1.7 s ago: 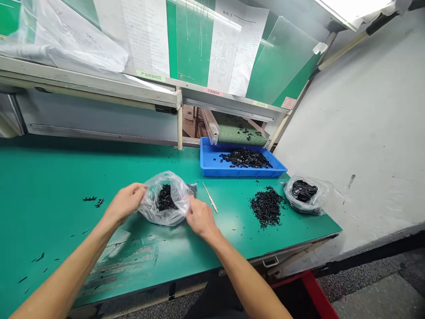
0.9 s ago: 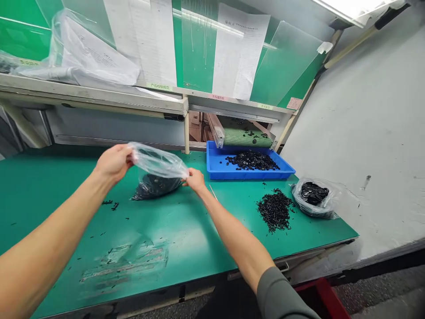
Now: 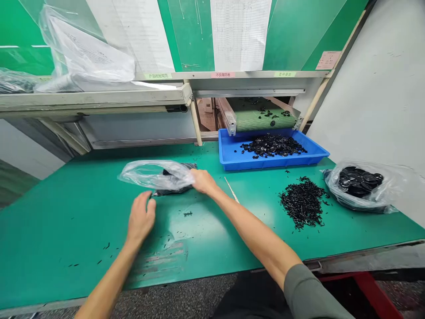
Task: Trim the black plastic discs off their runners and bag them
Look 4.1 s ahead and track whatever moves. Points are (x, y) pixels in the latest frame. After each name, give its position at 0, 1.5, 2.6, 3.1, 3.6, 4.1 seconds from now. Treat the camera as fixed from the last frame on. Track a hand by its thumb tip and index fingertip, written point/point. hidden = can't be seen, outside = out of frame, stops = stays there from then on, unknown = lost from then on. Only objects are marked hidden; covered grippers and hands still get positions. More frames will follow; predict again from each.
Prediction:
large clear bag of black parts: (163, 178) (171, 165) stops
thin metal trimming knife: (232, 191) (232, 191) (227, 185) (242, 187) (242, 210) (239, 210)
small black plastic disc: hidden hidden (215, 188) (219, 192) (225, 196) (225, 197)
left hand: (159, 198)/(160, 193) (244, 221)/(250, 211) (215, 187)/(216, 187) (219, 190)/(220, 190) (227, 197)/(227, 194) (227, 197)/(226, 196)
right hand: (190, 180)/(188, 171) (196, 185)/(194, 183) (229, 190)/(228, 188) (247, 193)/(237, 188) (245, 209)/(235, 201) (242, 209)/(233, 202)

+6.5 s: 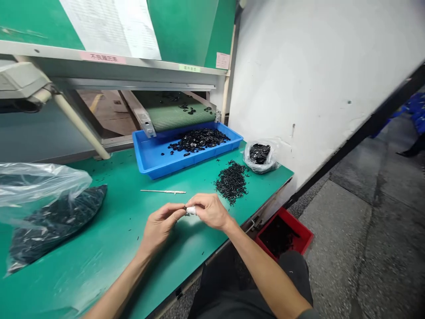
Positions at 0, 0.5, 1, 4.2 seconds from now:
small black plastic disc: (185, 208) (194, 211) hidden hidden
left hand: (185, 210)/(184, 207) (196, 212)/(192, 211) (178, 211)/(172, 209) unknown
right hand: (192, 207)/(185, 210) (204, 208)/(197, 203) (234, 204)/(226, 203) (294, 251)/(294, 254)

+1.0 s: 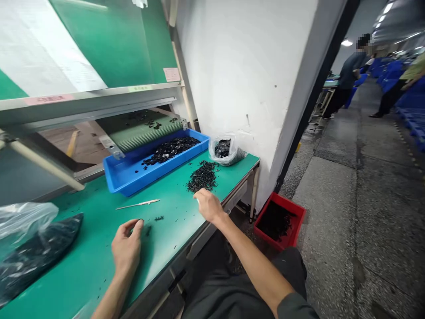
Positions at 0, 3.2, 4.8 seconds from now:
right hand: (201, 199)/(193, 200) (291, 231)/(292, 233) unknown

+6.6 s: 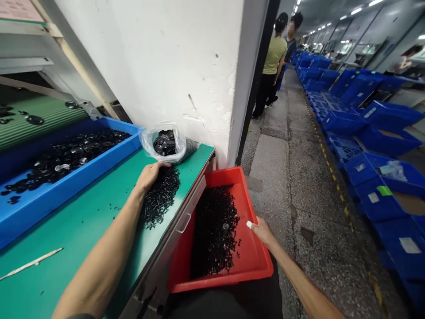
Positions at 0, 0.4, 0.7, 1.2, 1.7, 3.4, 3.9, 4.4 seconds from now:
pile of black runner scraps: (159, 196) (191, 196) (222, 225) (218, 232) (218, 227) (223, 225) stops
left hand: (162, 162)/(171, 165) (192, 165)/(199, 171) (229, 175)/(230, 172) (238, 199)/(241, 197) (120, 184)/(118, 184) (203, 228)/(206, 202) (193, 178)/(186, 178) (206, 188)/(201, 181)
right hand: (247, 223)/(245, 220) (246, 221)/(244, 219) (247, 221)/(246, 219) (249, 223)/(245, 222) (251, 224)/(248, 220) (256, 229)/(254, 225) stops

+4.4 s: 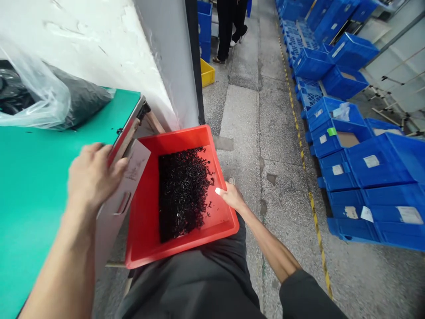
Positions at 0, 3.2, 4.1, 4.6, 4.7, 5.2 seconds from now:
red plastic bin: (183, 195) (210, 165) stops
pile of black runner scraps: (183, 192) (205, 159) hidden hidden hidden hidden
left hand: (127, 160)/(122, 151) (124, 149)/(123, 145) unknown
right hand: (217, 190)/(216, 188) (182, 177)/(183, 179) outside outside outside outside

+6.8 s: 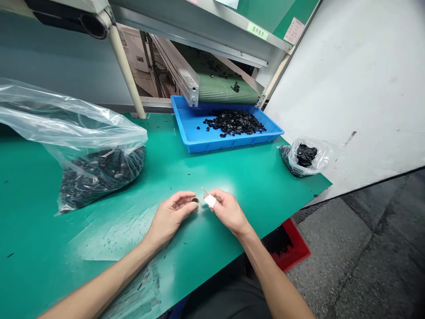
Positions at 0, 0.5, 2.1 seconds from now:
thin metal trimming knife: (214, 199) (209, 201) (235, 194)
blue tray of black discs: (227, 126) (227, 126) (217, 130)
left hand: (199, 202)/(195, 198) (199, 206)/(198, 202) (186, 130)/(187, 133)
right hand: (206, 201)/(202, 201) (203, 205)/(199, 202) (245, 143)/(244, 134)

